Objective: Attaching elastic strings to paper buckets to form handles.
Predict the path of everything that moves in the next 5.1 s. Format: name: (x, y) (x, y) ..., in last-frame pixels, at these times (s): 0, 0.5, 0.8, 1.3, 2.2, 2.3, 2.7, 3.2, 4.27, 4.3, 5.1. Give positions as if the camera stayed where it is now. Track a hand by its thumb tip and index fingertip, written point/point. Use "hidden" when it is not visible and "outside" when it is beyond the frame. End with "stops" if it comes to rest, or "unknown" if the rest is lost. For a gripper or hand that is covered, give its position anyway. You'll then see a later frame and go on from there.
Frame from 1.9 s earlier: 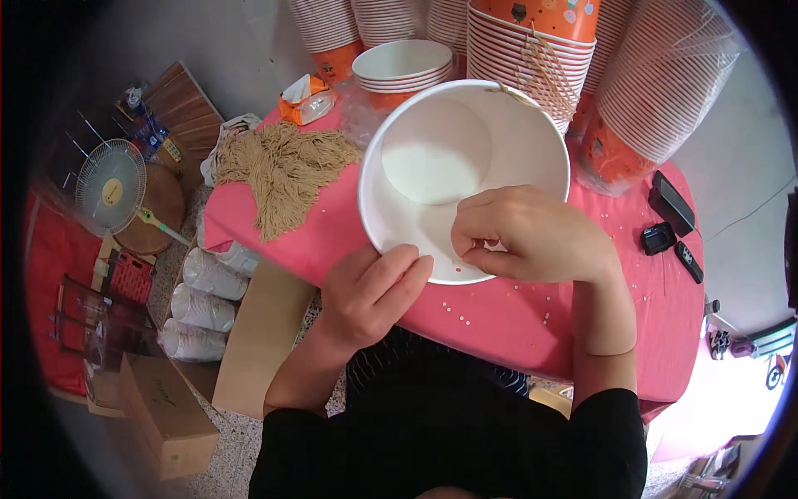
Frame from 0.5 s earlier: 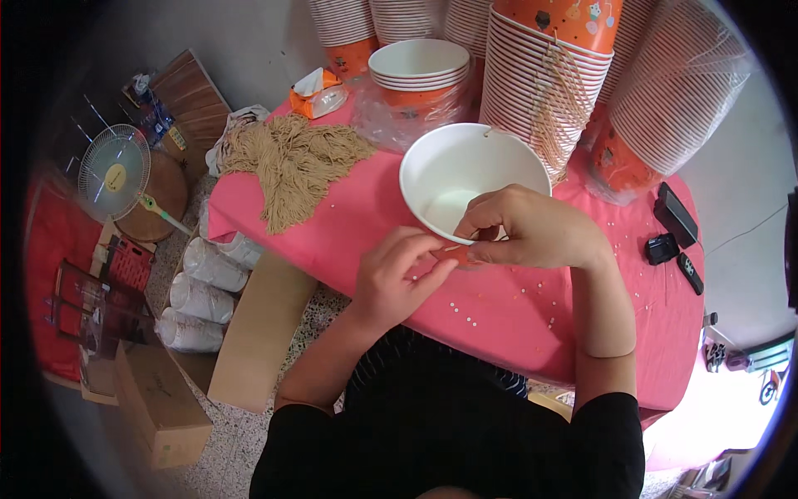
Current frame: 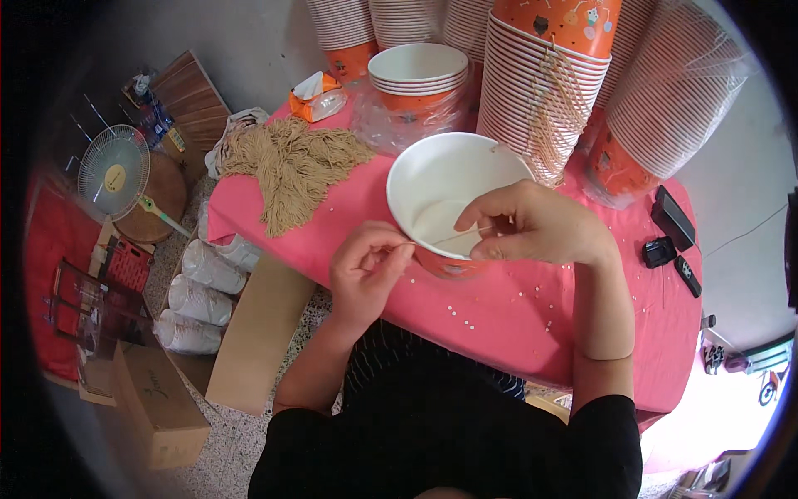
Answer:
tan elastic string: (446, 238) (404, 235) (402, 232) (414, 233) (429, 219) (427, 211) (431, 211) (433, 224) (433, 235) (432, 235) (417, 231)
left hand: (409, 250)/(404, 242) (361, 215)/(360, 205) (354, 204)/(347, 188) (384, 219)/(379, 203) (414, 219)/(419, 214) (407, 212)/(415, 211) (417, 219)/(423, 215) (417, 232)/(425, 230) (424, 239)/(424, 231) (425, 239)/(424, 231) (407, 230)/(407, 226)
right hand: (479, 255)/(466, 235) (472, 253)/(475, 236) (453, 263)/(464, 241) (460, 228)/(458, 223) (460, 199)/(451, 185) (451, 218)/(444, 200) (451, 219)/(447, 203) (452, 228)/(452, 218) (441, 233)/(451, 237) (440, 236)/(451, 240) (431, 243)/(431, 229)

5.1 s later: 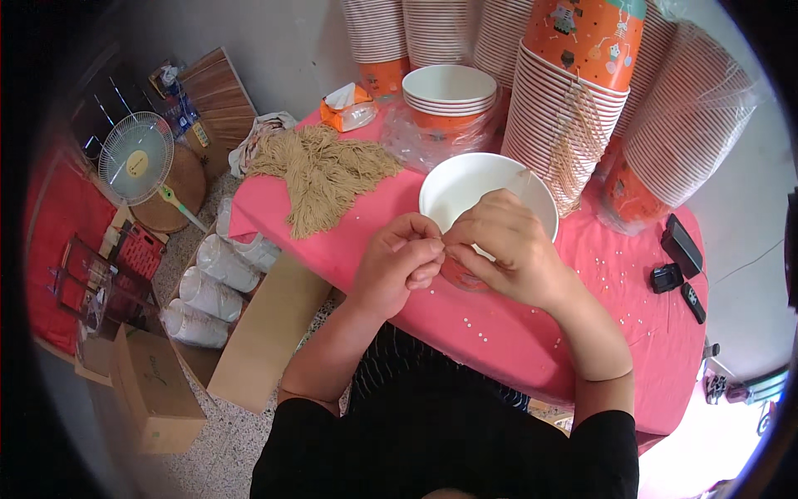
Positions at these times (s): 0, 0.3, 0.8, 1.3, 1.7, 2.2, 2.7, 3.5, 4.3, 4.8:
orange paper bucket: (483, 218) (483, 218) (483, 218) (483, 218) (483, 218) (483, 218) (483, 218) (488, 231) (439, 198) outside
tan elastic string: (444, 243) (444, 240) (451, 238) (456, 236) (458, 239) (461, 239) (455, 239) (506, 224) (453, 196) (522, 113)
left hand: (434, 242)/(434, 239) (428, 235)/(435, 237) (439, 244)/(444, 238) (448, 240)/(447, 230) (444, 252)/(443, 244) (450, 247)/(447, 239) (444, 253)/(438, 249) (426, 258)/(439, 241) (362, 202)/(364, 186) (443, 168)/(445, 156)
right hand: (456, 255)/(458, 242) (459, 253)/(459, 239) (465, 245)/(469, 237) (473, 240)/(475, 234) (479, 242)/(483, 229) (481, 243)/(481, 231) (482, 244)/(478, 233) (550, 203)/(554, 199) (518, 249)/(515, 207) unknown

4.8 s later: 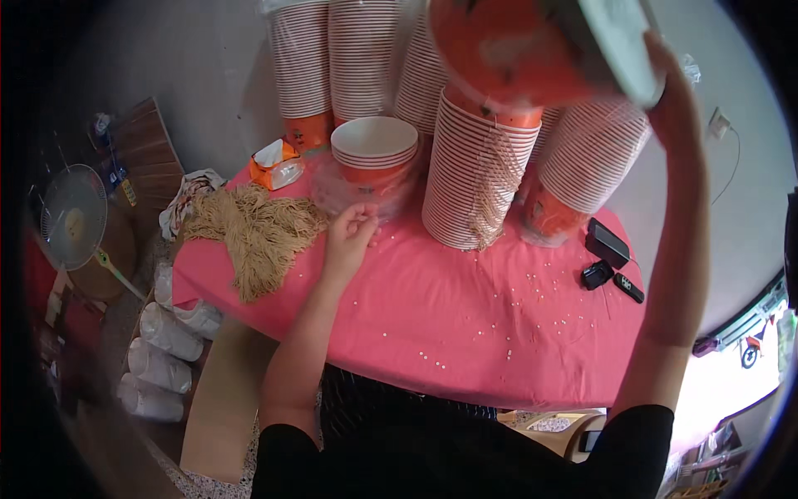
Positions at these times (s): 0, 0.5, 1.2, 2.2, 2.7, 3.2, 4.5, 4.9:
orange paper bucket: (542, 47) (527, 39) (506, 84) stops
tan elastic string: (447, 158) (505, 78) (502, 127) hidden hidden hidden hidden hidden
orange paper bucket: (374, 140) (374, 140) (374, 140) (374, 140) (368, 140) (367, 133) (403, 224) (431, 245)
left hand: (378, 218)/(378, 206) (382, 245)/(383, 240) (385, 242)/(386, 237) (384, 239)/(385, 235) (389, 238)/(388, 235) (390, 241)/(389, 232) (339, 247)/(359, 212) (386, 270)/(388, 215)
right hand: (655, 48)/(631, 41) outside/(580, 18) (548, 29)/(560, 58) (407, 128)/(409, 121) (391, 159)/(390, 155) (388, 141)/(391, 135) (478, 232)/(471, 216) (497, 262)/(487, 252)

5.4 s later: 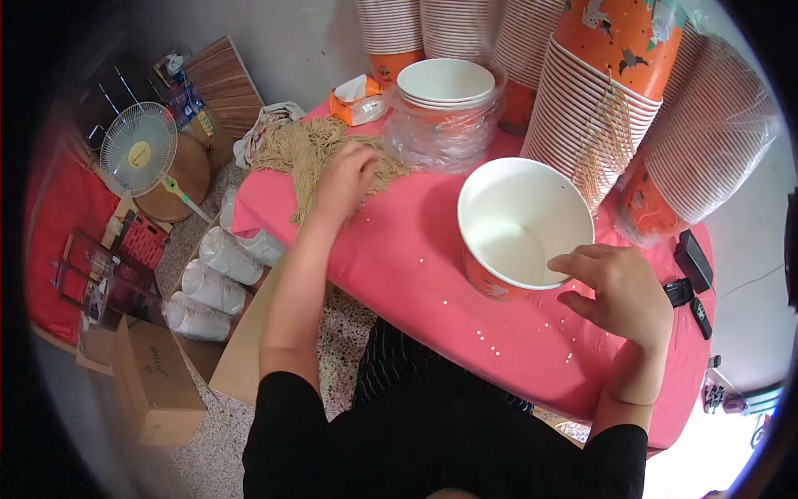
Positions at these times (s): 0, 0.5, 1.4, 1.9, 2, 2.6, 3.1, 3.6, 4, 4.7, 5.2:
tan elastic string: hidden hidden (393, 239) (395, 241) (395, 241) (396, 242) (460, 268) (499, 242) (553, 239) (512, 263) (499, 261)
left hand: (378, 166)/(379, 159) (370, 179)/(372, 174) (467, 268)/(465, 263) (474, 266)/(467, 261) (474, 266)/(467, 262) (476, 266)/(467, 262) (479, 272)/(469, 261) (465, 266)/(461, 258) (444, 272)/(453, 256) (431, 295)/(461, 283) (424, 290)/(445, 241)
right hand: (574, 295)/(563, 268) (566, 299)/(560, 264) (522, 278)/(523, 266) (509, 251)/(502, 243) (504, 254)/(497, 247) (497, 253)/(488, 249) (499, 259)/(491, 255) (544, 234)/(538, 225) (700, 207)/(699, 202) (606, 240)/(599, 220) (544, 262)/(521, 257)

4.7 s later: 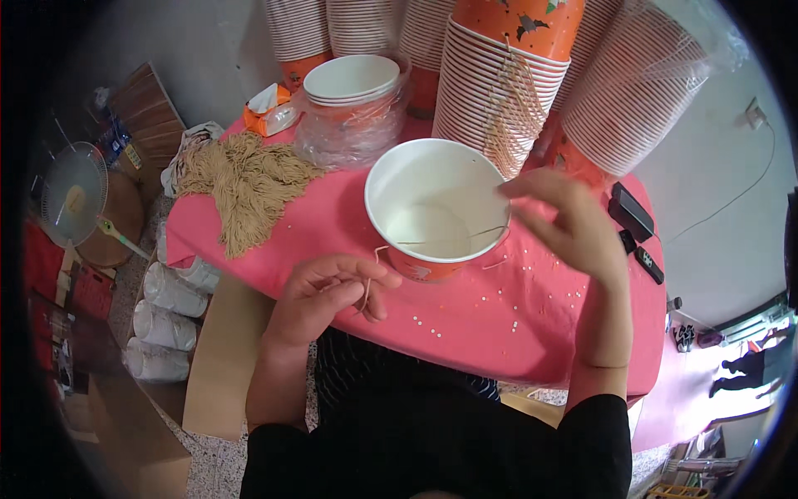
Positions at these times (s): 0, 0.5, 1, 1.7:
left hand: (355, 287)/(382, 270) (347, 284)/(358, 231) (359, 264)/(369, 249) (389, 231)/(391, 229)
right hand: (526, 204)/(516, 186) (465, 236)/(441, 235) (463, 196)/(444, 196) (462, 232)/(446, 224)

